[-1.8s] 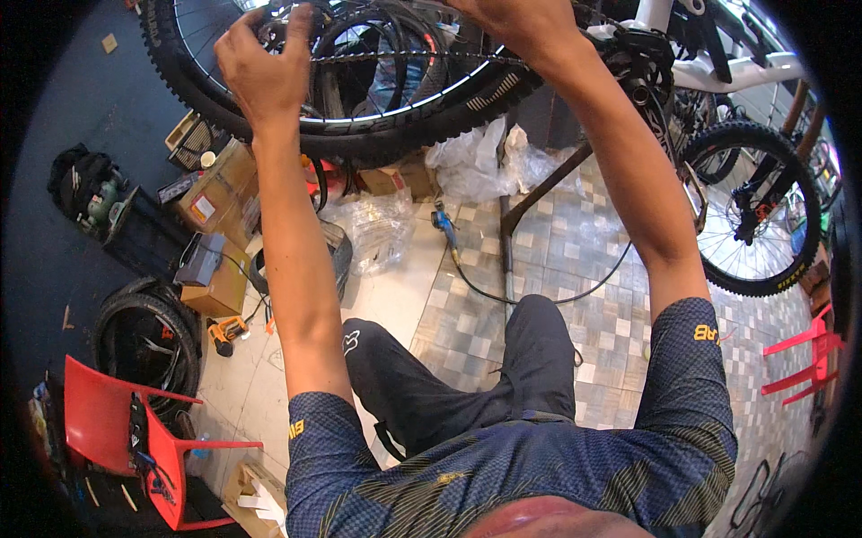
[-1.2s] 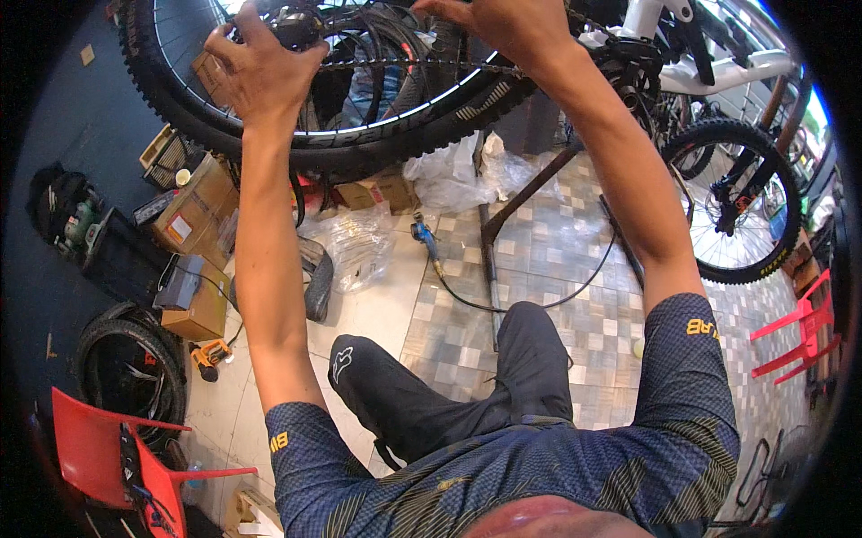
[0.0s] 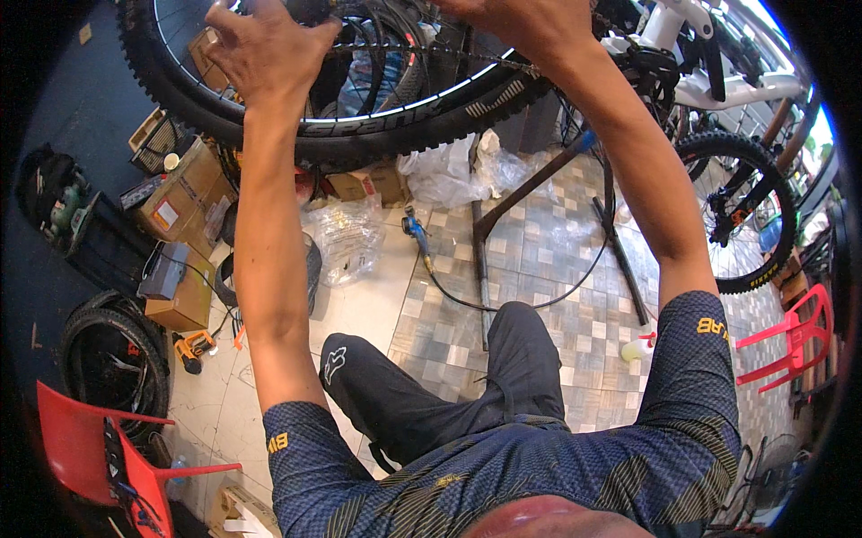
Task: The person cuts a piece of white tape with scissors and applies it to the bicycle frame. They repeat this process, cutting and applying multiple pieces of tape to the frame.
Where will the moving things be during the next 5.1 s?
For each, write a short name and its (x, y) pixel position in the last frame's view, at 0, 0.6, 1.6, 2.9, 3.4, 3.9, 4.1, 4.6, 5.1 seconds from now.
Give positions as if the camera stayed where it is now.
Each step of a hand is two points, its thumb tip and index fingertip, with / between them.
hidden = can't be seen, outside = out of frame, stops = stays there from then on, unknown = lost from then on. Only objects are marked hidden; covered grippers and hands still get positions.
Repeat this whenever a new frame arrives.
white tape strip: hidden hidden hidden hidden hidden hidden hidden (489, 351) (498, 288)
left hand: (320, 22)/outside (314, 21)/outside (320, 24)/outside (311, 72)/(212, 19) (369, 383)/(318, 359) (286, 405)/(279, 385) (274, 341)/(270, 342) (408, 335)/(385, 337) (467, 278)/(447, 298)
right hand: outside (524, 32)/outside (519, 5)/outside (525, 206)/(533, 146) (517, 358)/(527, 329) (518, 363)/(514, 354) (521, 372)/(519, 365) (495, 358)/(494, 342) (516, 295)/(507, 287)

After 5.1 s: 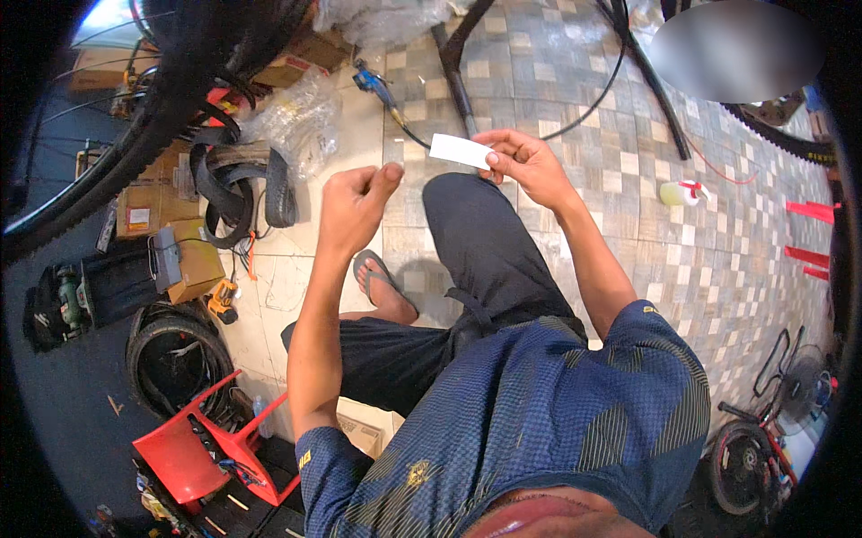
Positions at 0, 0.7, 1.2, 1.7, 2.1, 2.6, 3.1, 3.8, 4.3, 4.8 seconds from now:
white tape strip: (461, 151) (380, 72) hidden hidden hidden hidden hidden hidden hidden hidden
left hand: (394, 166)/(380, 197) (324, 89)/(340, 65) unknown
right hand: (488, 157)/(475, 144) (446, 86)/(438, 59) unknown

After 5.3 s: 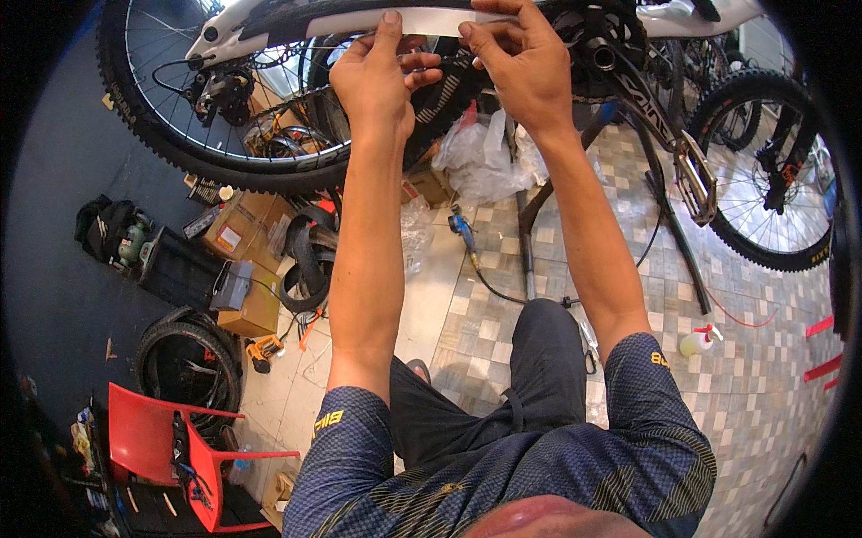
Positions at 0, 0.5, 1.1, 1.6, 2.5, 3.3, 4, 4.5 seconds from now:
white tape strip: (427, 22) (432, 23) (434, 71) (465, 90) (467, 191) (412, 33) (426, 37) (443, 78)
black-handled scissors: (587, 346) hidden hidden hidden (593, 362) (559, 184) (532, 70) (537, 81)
left hand: (392, 17)/(396, 29) (390, 15)/(397, 31) (400, 59)/(401, 75) (466, 84)/(463, 87) (478, 182)/(474, 190) (421, 26)/(420, 47) (434, 31)/(436, 44) (444, 83)/(440, 80)
right hand: (468, 22)/(477, 6) (473, 41)/(484, 22) (473, 84)/(482, 64) (497, 126)/(500, 111) (592, 370)/(601, 362) (557, 157)/(545, 157) (471, 57)/(478, 62) (479, 76)/(487, 81)

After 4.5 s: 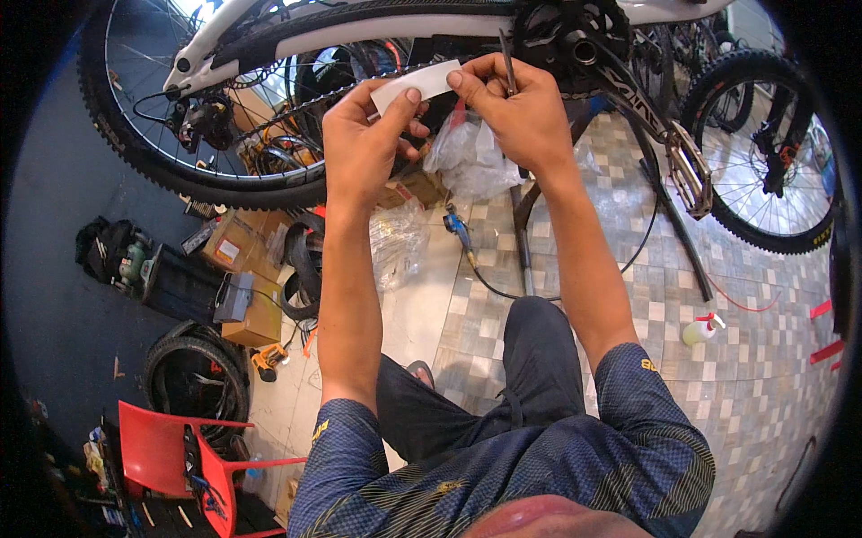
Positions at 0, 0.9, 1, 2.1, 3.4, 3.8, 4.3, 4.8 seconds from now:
white tape strip: (416, 86) (401, 29) (400, 30) (398, 28) (396, 32) (391, 39) (387, 38) (400, 29)
black-handled scissors: (510, 83) (491, 28) (491, 29) (471, 24) (458, 40) (471, 50) (530, 335) (537, 343)
left hand: (417, 92)/(414, 88) (409, 29)/(412, 44) (409, 29)/(412, 44) (361, 27)/(379, 42) (365, 27)/(376, 43) (393, 27)/(397, 42) (391, 35)/(386, 46) (405, 25)/(397, 38)
right hand: (452, 81)/(463, 85) (454, 37)/(463, 47) (456, 36)/(464, 46) (441, 20)/(466, 38) (445, 39)/(448, 20) (449, 60)/(462, 40) (532, 347)/(535, 332) (550, 362)/(551, 345)

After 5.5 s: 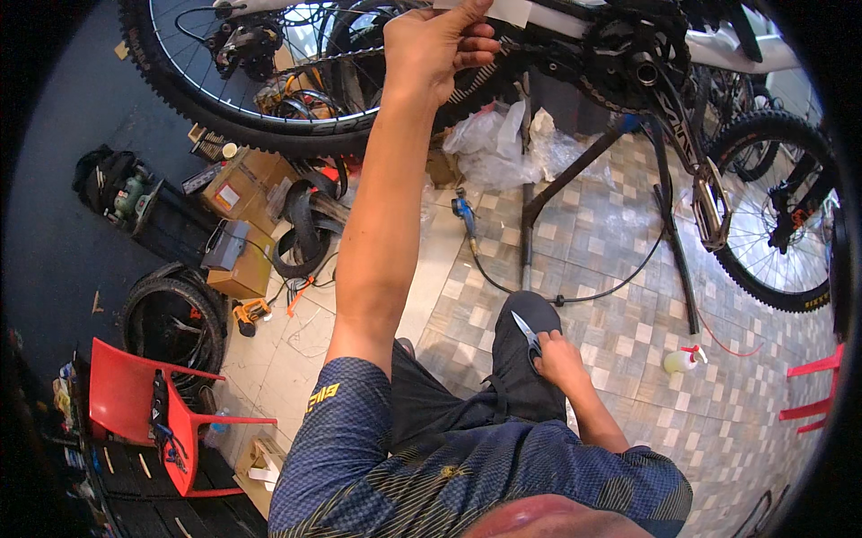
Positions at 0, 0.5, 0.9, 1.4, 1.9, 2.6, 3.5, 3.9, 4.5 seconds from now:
white tape strip: (485, 8) (482, 5) (475, 9) (455, 7) (473, 8) (470, 10) (471, 10) (460, 106) (469, 122)
black-handled scissors: (529, 336) (531, 336) (541, 245) (507, 125) (497, 109) (495, 105) (493, 110) (549, 232) (544, 227)
left hand: outside/(473, 16) outside/(470, 13) outside/(462, 14) outside/(458, 11) outside/(460, 11) outside/(462, 9) outside/(460, 13) (474, 98)/(469, 96) (483, 115)/(471, 114)
right hand: (541, 358)/(544, 342) (541, 357)/(545, 340) (521, 276)/(527, 230) (481, 137)/(495, 117) (470, 121)/(484, 106) (468, 111)/(485, 99) (468, 119)/(487, 104) (535, 258)/(533, 233) (529, 249)/(526, 224)

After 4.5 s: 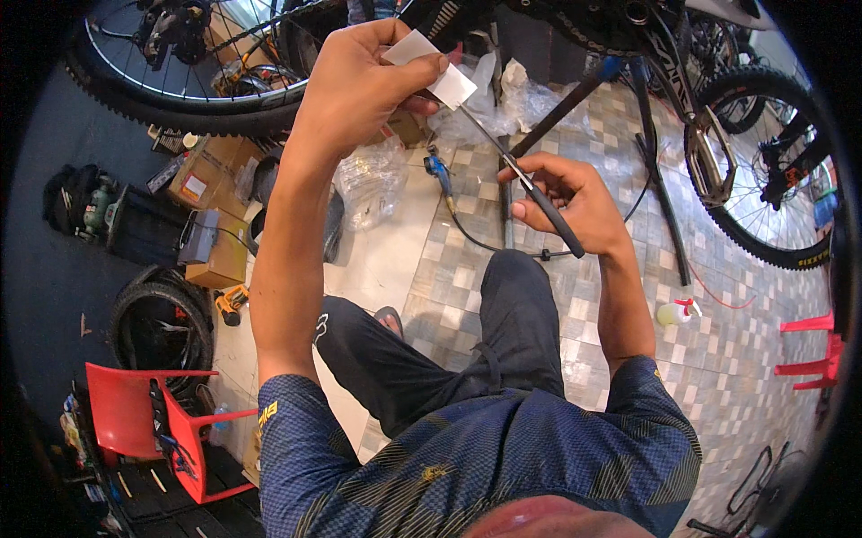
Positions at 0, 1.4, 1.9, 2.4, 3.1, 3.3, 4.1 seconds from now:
white tape strip: (430, 70) (433, 56) (418, 46) (460, 107) (408, 94) (427, 99) (463, 124)
black-handled scissors: (527, 183) (524, 164) (547, 164) (556, 116) (565, 147) (557, 216) (502, 187)
left hand: (445, 60)/(432, 61) (439, 48)/(431, 46) (434, 35)/(419, 38) (463, 89)/(456, 97) (409, 77)/(403, 89) (427, 83)/(420, 95) (460, 108)/(454, 124)
right hand: (511, 209)/(505, 181) (512, 195)/(509, 163) (533, 195)/(544, 154) (498, 131)/(529, 105) (518, 169)/(541, 148) (534, 223)/(551, 209) (476, 207)/(485, 185)

